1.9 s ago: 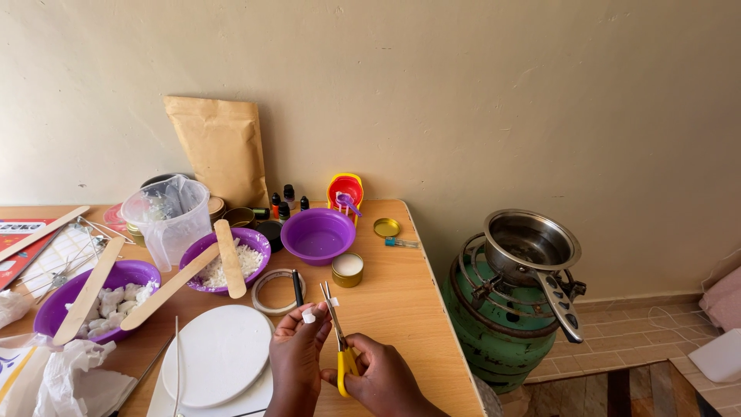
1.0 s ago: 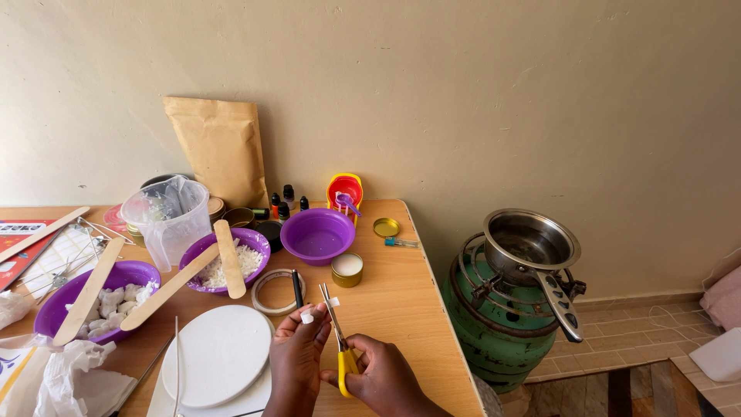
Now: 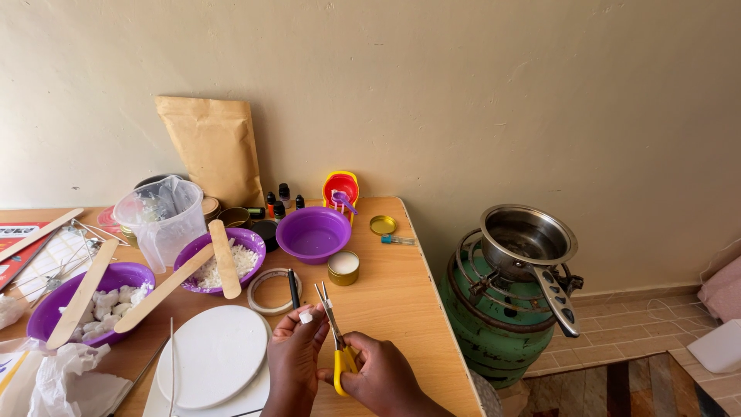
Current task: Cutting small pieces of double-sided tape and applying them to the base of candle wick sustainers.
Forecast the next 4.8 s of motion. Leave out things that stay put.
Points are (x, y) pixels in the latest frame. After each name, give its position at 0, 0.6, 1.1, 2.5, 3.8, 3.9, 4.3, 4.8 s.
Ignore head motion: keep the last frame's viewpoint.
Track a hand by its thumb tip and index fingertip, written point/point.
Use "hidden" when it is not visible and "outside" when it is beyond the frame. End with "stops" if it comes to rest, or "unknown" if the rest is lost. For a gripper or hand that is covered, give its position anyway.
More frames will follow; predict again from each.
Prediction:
yellow-handled scissors: (339, 339) (338, 340) (338, 340) (339, 341) (339, 340) (339, 340) (339, 339) (354, 330)
small cut piece of white tape: hidden hidden hidden hidden (333, 298) (333, 298) (333, 299) (362, 287)
right hand: (319, 377)/(339, 359) (318, 379)/(338, 360) (319, 378)/(335, 355) (319, 379)/(338, 362) (318, 377)/(337, 360) (317, 377)/(337, 361) (318, 375)/(336, 362) (332, 350)/(348, 345)

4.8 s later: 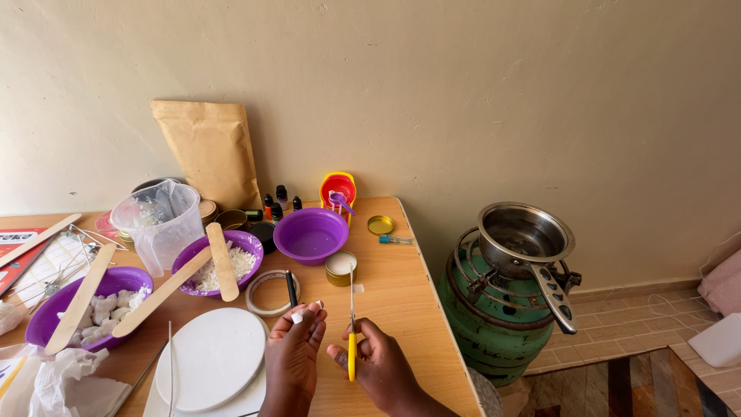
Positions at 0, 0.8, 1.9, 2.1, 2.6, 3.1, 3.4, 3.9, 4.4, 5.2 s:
yellow-handled scissors: (352, 330) (376, 319) (394, 306) (394, 307) (404, 314) (408, 311) (406, 308) (359, 325) (345, 342) (337, 343)
strip of white double-sided tape: (303, 313) (337, 327) (354, 330) (354, 330) (356, 330) (362, 327) (340, 320) (314, 308) stops
small cut piece of white tape: (359, 287) (399, 288) (424, 281) (429, 286) (442, 300) (447, 293) (442, 290) (395, 294) (348, 298) (338, 300)
left hand: (311, 309)/(305, 308) (344, 320)/(344, 344) (365, 336)/(349, 330) (364, 336)/(348, 352) (369, 336)/(330, 361) (365, 326)/(362, 322) (349, 318)/(345, 316) (320, 306)/(318, 300) stops
right hand: (330, 351)/(346, 345) (352, 336)/(361, 315) (364, 321)/(379, 309) (362, 322)/(380, 310) (368, 322)/(387, 311) (371, 318)/(389, 306) (368, 317)/(386, 307) (335, 345)/(346, 337) (321, 370)/(341, 355) (312, 376)/(341, 360)

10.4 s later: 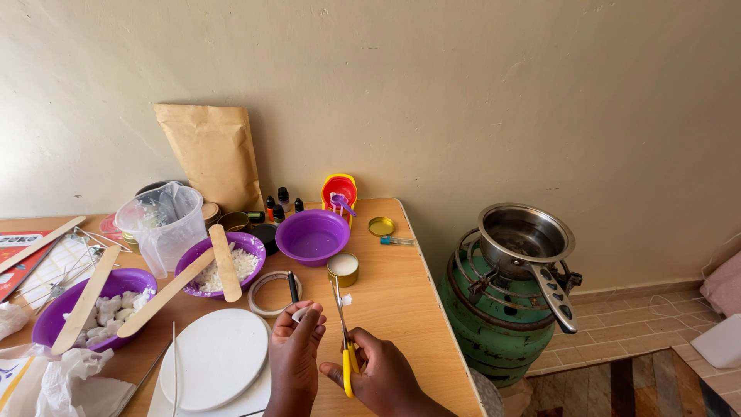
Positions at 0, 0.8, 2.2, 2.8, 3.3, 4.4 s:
yellow-handled scissors: (346, 339) (365, 338) (381, 317) (377, 314) (372, 334) (356, 335)
strip of white double-sided tape: (301, 314) (312, 305) (307, 312) (325, 317) (356, 336) (360, 345)
small cut piece of white tape: (346, 300) (327, 301) (331, 305) (344, 319) (377, 341) (387, 346)
left hand: (316, 307)/(309, 305) (328, 316)/(319, 297) (324, 313)/(310, 307) (344, 324)/(332, 316) (374, 343)/(374, 337) (385, 349)/(371, 360)
right hand: (321, 370)/(350, 359) (396, 330)/(356, 372) (408, 313)/(364, 339) (355, 337)/(389, 293) (363, 365)/(380, 298) (352, 369)/(357, 307)

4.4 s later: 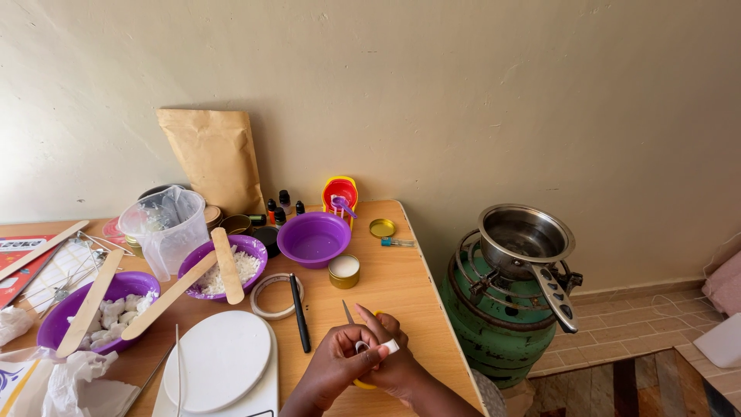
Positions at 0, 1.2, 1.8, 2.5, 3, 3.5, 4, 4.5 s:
yellow-handled scissors: (359, 336) (377, 319) (364, 318) (377, 314) stops
strip of white double-sided tape: (364, 345) (350, 320) (345, 317) (339, 313) stops
small cut piece of white tape: (390, 346) hidden (374, 312) (369, 314) (373, 317) (364, 321) stops
left hand: (388, 349)/(375, 360) (380, 335)/(355, 309) (376, 320)/(351, 302) (364, 320)/(335, 303) stops
right hand: (356, 369)/(360, 307) (376, 342)/(367, 332) (365, 325)/(378, 331) (383, 310)/(370, 315) (383, 305)/(376, 312) (366, 317)/(366, 318) (375, 311)/(372, 318) (368, 316)/(365, 318)

